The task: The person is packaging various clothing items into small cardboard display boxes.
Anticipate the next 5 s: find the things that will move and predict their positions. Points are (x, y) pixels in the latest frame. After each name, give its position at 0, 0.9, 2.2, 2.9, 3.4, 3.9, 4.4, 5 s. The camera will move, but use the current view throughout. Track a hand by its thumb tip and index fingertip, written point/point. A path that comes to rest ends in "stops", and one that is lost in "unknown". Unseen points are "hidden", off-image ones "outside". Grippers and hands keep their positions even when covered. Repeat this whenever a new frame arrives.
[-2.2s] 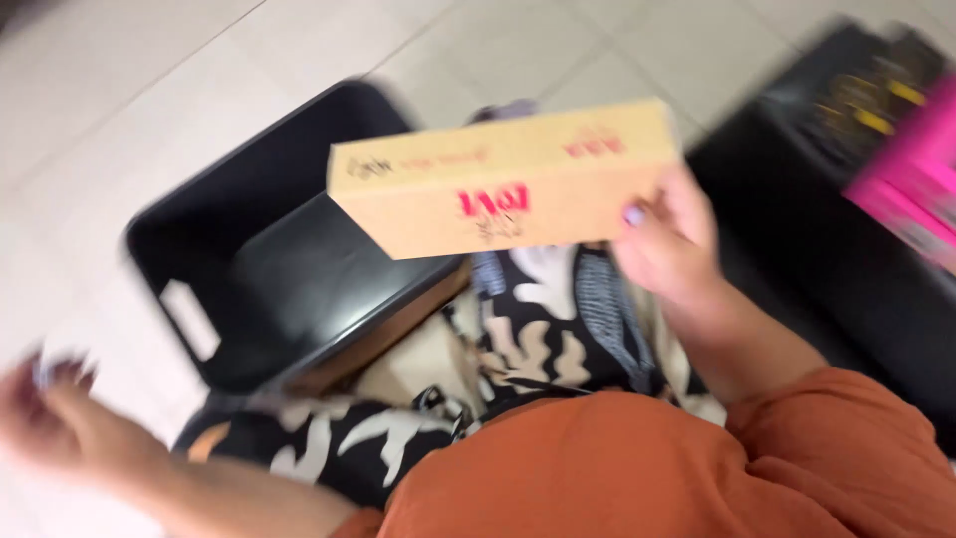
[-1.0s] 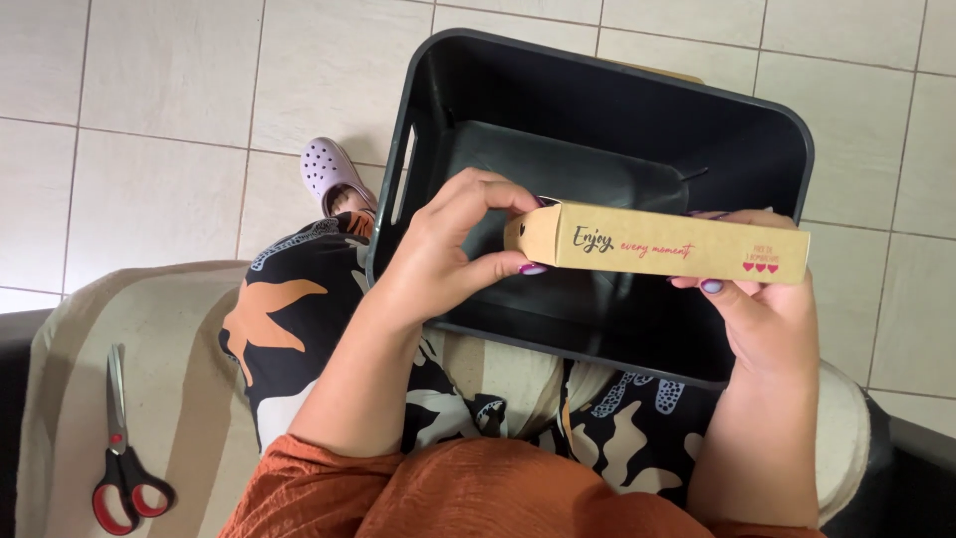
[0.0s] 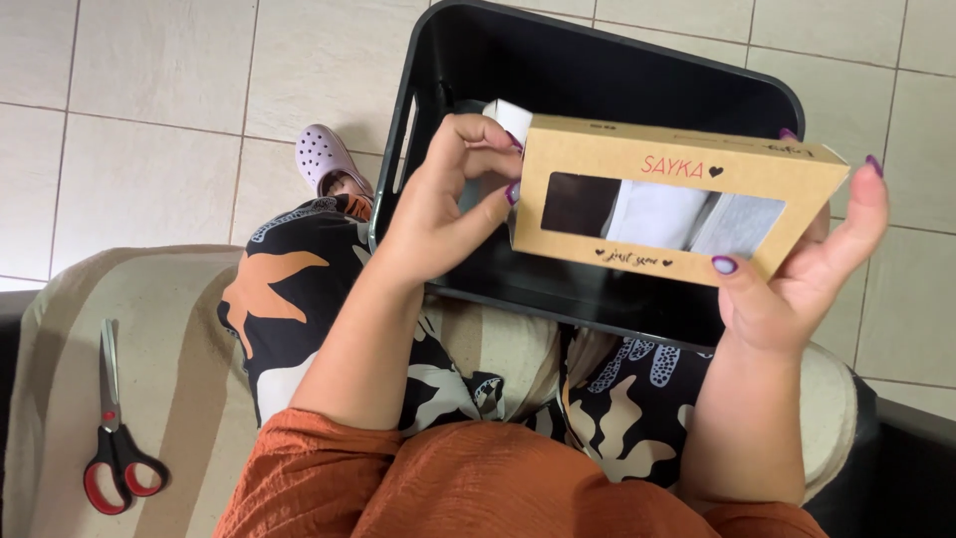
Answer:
kraft cardboard window box: (665, 202) (801, 129) (641, 190) (652, 186) (722, 167) (788, 156) (697, 175) (688, 179)
black underwear: (580, 205) (491, 210) (527, 125) (527, 125) (527, 125) (527, 125) hidden hidden
white underwear: (654, 215) (790, 144) (625, 220) (630, 216) (582, 190) (520, 222) (470, 142) (470, 142)
grey underwear: (738, 226) (857, 194) (707, 216) (719, 207) (796, 182) (851, 181) (705, 201) (621, 202)
left hand: (508, 189)/(506, 146) (469, 170)/(493, 176) (532, 215)/(552, 220) (514, 207)/(565, 215) (499, 191)/(529, 173) (485, 210)/(508, 182) (496, 185)/(513, 160) (513, 207)/(543, 197)
right hand: (723, 254)/(869, 170) (847, 213)/outside (714, 247)/(811, 178) (732, 247)/(807, 168) (811, 219)/(897, 180) (868, 224)/(955, 205) (760, 232)/(810, 206) (797, 247)/(865, 208)

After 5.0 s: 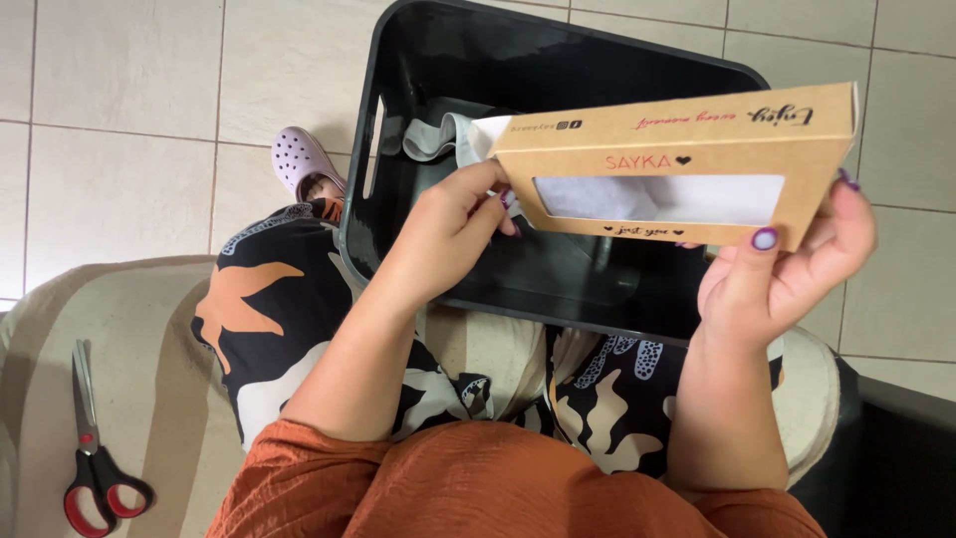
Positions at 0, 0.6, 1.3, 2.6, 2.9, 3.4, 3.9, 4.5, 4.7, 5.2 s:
kraft cardboard window box: (665, 169) (644, 169) (768, 129) (594, 204) (559, 175) (555, 162) (567, 201) (580, 203) (609, 225) (697, 164)
grey underwear: (597, 196) (575, 199) (498, 175) (460, 152) stops
left hand: (491, 204)/(521, 193) (499, 221)/(514, 200) (470, 170)/(472, 122) (549, 212)/(562, 175) (531, 189)/(555, 173) (538, 192)/(557, 178) (544, 223)/(593, 236) (549, 256)/(556, 261) (535, 264)/(546, 259) (559, 239)/(548, 236)
right hand: (776, 234)/(841, 193) (735, 222)/(804, 168) (842, 209)/(935, 195) (647, 267)/(692, 243) (635, 238)/(669, 215) (654, 223)/(678, 249) (626, 262)/(644, 294) (686, 226)/(695, 270) (652, 288)/(679, 231) (673, 245)/(717, 206)

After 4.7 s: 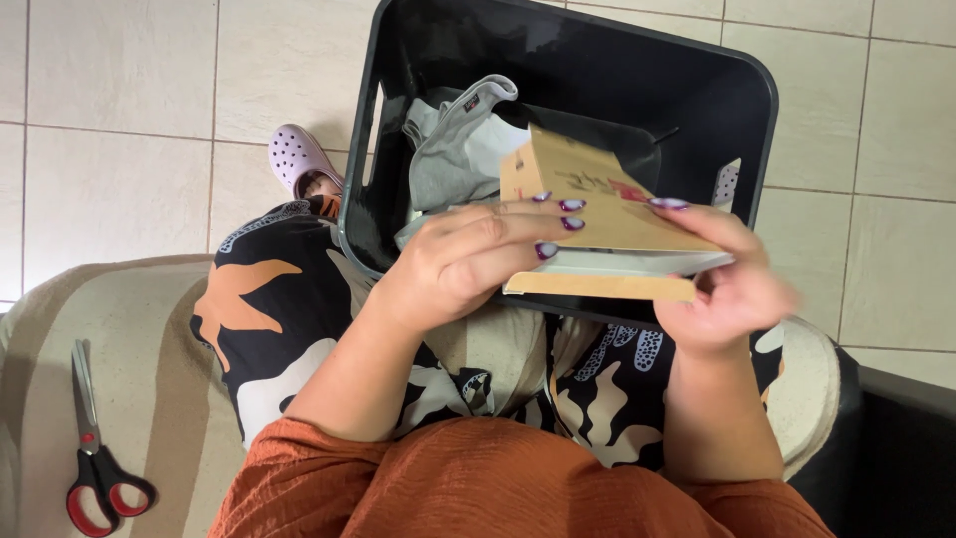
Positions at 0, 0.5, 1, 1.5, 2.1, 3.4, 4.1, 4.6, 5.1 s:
kraft cardboard window box: (605, 217) (693, 155) (851, 154) (830, 467) (807, 519) stops
kraft cardboard window box: hidden hidden hidden hidden outside (575, 281) (609, 175) (626, 179) (624, 179)
grey underwear: hidden hidden hidden hidden hidden (519, 254) (511, 193) stops
black underwear: hidden hidden hidden hidden hidden (587, 292) (573, 205) (586, 210) (579, 213)
white underwear: hidden hidden hidden hidden hidden (654, 329) (641, 217) (652, 226) (647, 233)
left hand: (531, 257)/(541, 251) (555, 232)/(544, 229) (562, 243)/(566, 201) (543, 256)/(555, 223) (531, 242)/(536, 213) (421, 190)/(458, 122) (462, 181)/(441, 140) (470, 184)/(464, 141) (470, 182)/(468, 113)
right hand: (648, 279)/(675, 222) (670, 237)/(713, 197) (765, 254)/(821, 243) outside/(910, 529) outside (684, 432)/(662, 428) (672, 225)/(677, 161) (697, 228)/(711, 158) (739, 239)/(708, 169)

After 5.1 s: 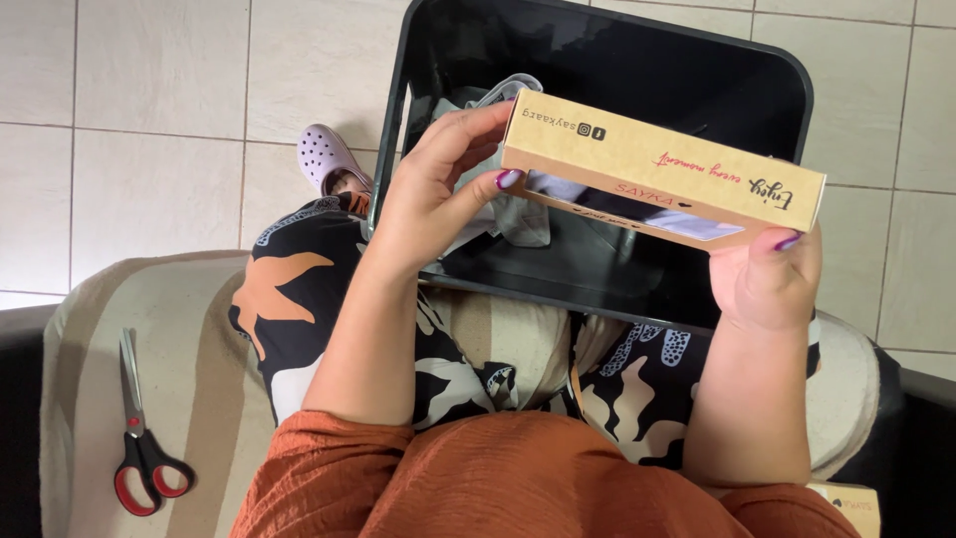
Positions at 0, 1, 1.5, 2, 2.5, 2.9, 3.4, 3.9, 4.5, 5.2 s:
kraft cardboard window box: (660, 172) (670, 176) (677, 171) (679, 170) (679, 169) (690, 157) (681, 173) (755, 138) (772, 116) (699, 166)
grey underwear: (557, 187) (564, 190) (577, 188) (580, 189) (579, 190) (609, 175) (570, 191) (507, 114) (550, 180) (514, 171)
black underwear: (620, 205) (627, 205) (646, 200) (647, 201) (646, 201) (678, 180) (652, 193) (710, 146) (751, 113) (656, 182)
white underwear: (690, 224) (699, 219) (714, 214) (715, 215) (715, 214) (749, 184) (734, 196) (789, 174) (823, 159) (737, 192)
left hand: (512, 174)/(511, 106) (519, 175)/(519, 119) (508, 167)/(519, 123) (510, 172)/(521, 125) (511, 177)/(523, 120) (491, 160)/(487, 82) (514, 189)/(534, 181) (453, 157)/(465, 134) (520, 217)/(537, 198) (509, 156)/(516, 143)
right hand: (786, 230)/(753, 160) (802, 212)/(768, 142) (815, 198)/(767, 127) (820, 198)/(770, 126) (814, 198)/(771, 129) (815, 180)/(803, 134) (799, 191)/(823, 135) (849, 185)/(904, 155) (869, 192)/(954, 171) (803, 218)/(866, 168)

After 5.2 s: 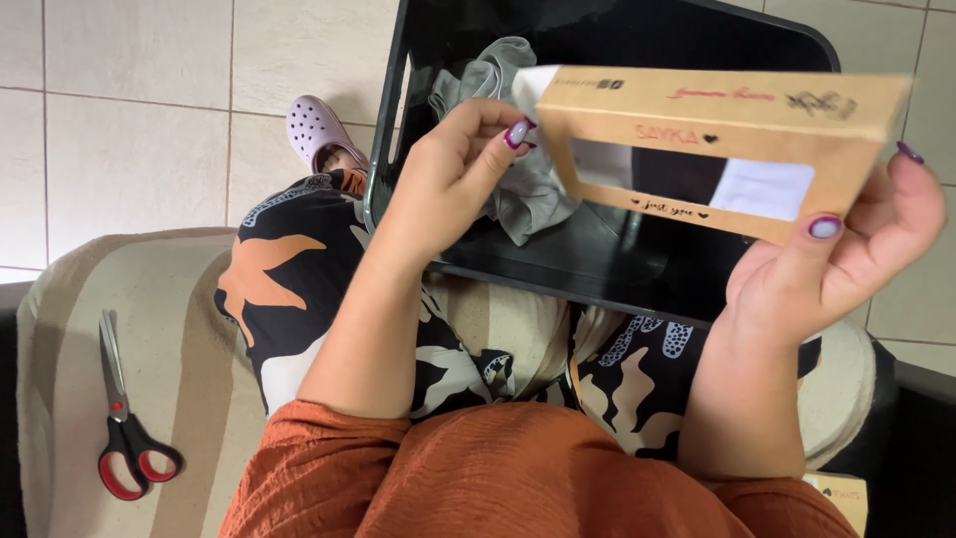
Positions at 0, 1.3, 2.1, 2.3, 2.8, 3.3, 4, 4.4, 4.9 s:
kraft cardboard window box: (710, 154) (696, 132) (795, 80) (772, 91) (795, 78) (691, 161) (707, 144) (693, 163) (708, 132)
black underwear: (675, 175) (588, 156) (456, 114) (423, 226) (481, 118) (437, 93) stops
white underwear: (762, 188) (732, 175) (853, 104) (828, 114) (855, 101) (683, 189) (678, 182) (661, 187) (620, 163)
left hand: (517, 141)/(525, 127) (501, 166)/(518, 146) (412, 135)/(402, 85) (459, 131)/(449, 98) (465, 144)/(473, 61) (496, 154)/(522, 139) (501, 167)/(533, 139) (497, 177)/(526, 155) (489, 188)/(529, 159)
right hand: (832, 219)/(906, 168) (807, 232)/(869, 194) (893, 194)/outside (887, 193)/(939, 168) (889, 195)/outside (815, 238)/(844, 214) (836, 250)/(891, 222) (810, 229)/(835, 211) (845, 211)/(870, 183)

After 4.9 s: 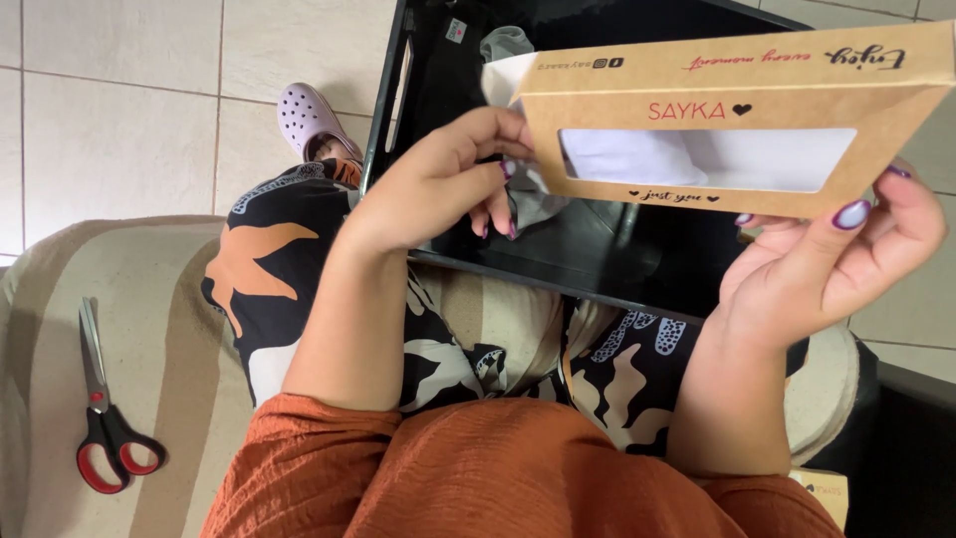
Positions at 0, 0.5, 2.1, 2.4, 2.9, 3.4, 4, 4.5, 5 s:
kraft cardboard window box: (717, 127) (678, 128) (804, 404) (589, 385) (582, 417) (587, 407) (586, 419) (656, 394) (727, 181)
white underwear: (627, 157) (593, 159) (587, 137) (586, 128) (587, 164) (586, 167) (591, 175) (571, 138) (513, 110)
left hand: (493, 179)/(535, 151) (505, 178)/(554, 145) (541, 192)/(571, 88) (523, 215)/(568, 98) (510, 235)/(565, 111) (516, 238)/(572, 126) (511, 243)/(583, 132) (530, 208)/(580, 108) (522, 193)/(540, 140)
right hand: (853, 209)/(878, 182) (807, 207)/(841, 175) (881, 237)/(822, 230) (571, 314)/(576, 185) (602, 352)/(599, 247) (598, 338)/(562, 280) (599, 359)/(600, 234) (729, 305)/(701, 266) (852, 230)/(872, 190)

